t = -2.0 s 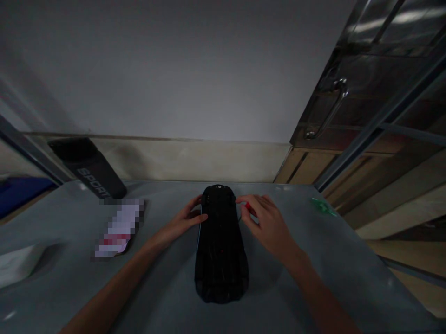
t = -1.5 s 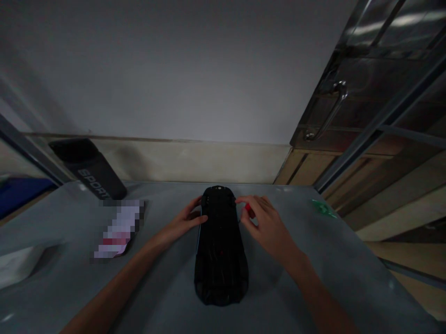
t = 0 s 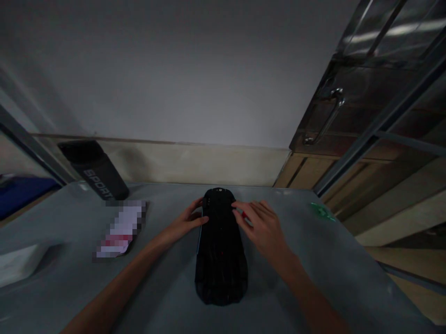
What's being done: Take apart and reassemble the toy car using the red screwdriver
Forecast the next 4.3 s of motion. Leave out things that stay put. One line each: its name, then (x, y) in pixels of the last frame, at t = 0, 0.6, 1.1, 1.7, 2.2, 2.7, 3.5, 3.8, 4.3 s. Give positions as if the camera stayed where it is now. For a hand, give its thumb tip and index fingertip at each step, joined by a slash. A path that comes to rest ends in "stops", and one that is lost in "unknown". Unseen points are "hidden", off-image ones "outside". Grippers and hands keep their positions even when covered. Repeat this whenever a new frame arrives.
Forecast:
red screwdriver: (244, 215) (227, 214) (208, 212) (195, 215) (196, 214) (198, 209) (204, 212) (205, 213) (201, 216)
left hand: (208, 217)/(207, 197) (208, 217)/(209, 197) (205, 217)/(207, 198) (205, 219)/(206, 211) (204, 219)/(204, 210) (206, 217)/(208, 203) (206, 217)/(208, 204) (206, 218)/(206, 209) (204, 218)/(206, 208)
right hand: (238, 211)/(230, 208) (220, 211)/(223, 215) (197, 217)/(202, 218) (192, 216)/(192, 214) (192, 216)/(192, 214) (198, 210)/(198, 212) (197, 214)/(193, 212) (199, 215)/(193, 215) (196, 214)/(193, 217)

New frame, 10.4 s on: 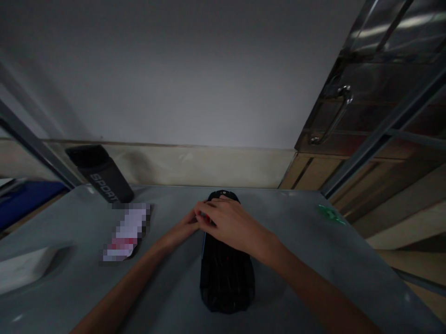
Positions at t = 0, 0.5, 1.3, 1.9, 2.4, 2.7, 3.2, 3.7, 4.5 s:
red screwdriver: (206, 219) (206, 216) (207, 216) (202, 217) (234, 207) (262, 223) (256, 232) stops
black toy car chassis: (227, 256) (228, 255) (227, 255) (227, 253) (228, 247) stops
left hand: (210, 221)/(211, 213) (209, 220)/(210, 210) (210, 221)/(210, 209) (210, 220)/(210, 211) (212, 220)/(212, 200) stops
right hand: (199, 218)/(198, 220) (201, 217)/(197, 217) (203, 219)/(197, 217) (199, 218)/(198, 219) (236, 204)/(232, 202) (260, 217)/(255, 215) (243, 202)/(238, 200) (229, 192)/(225, 192) (226, 194)/(226, 186)

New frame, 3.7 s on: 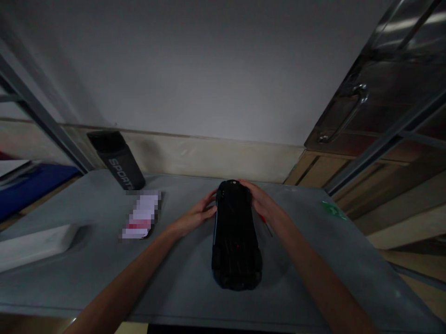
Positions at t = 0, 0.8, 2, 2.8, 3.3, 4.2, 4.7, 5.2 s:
black toy car chassis: (236, 235) (236, 233) (274, 233) stops
right hand: (238, 183)/(233, 184) (236, 184)/(235, 178) (287, 220)/(276, 209) (273, 217)/(267, 212) stops

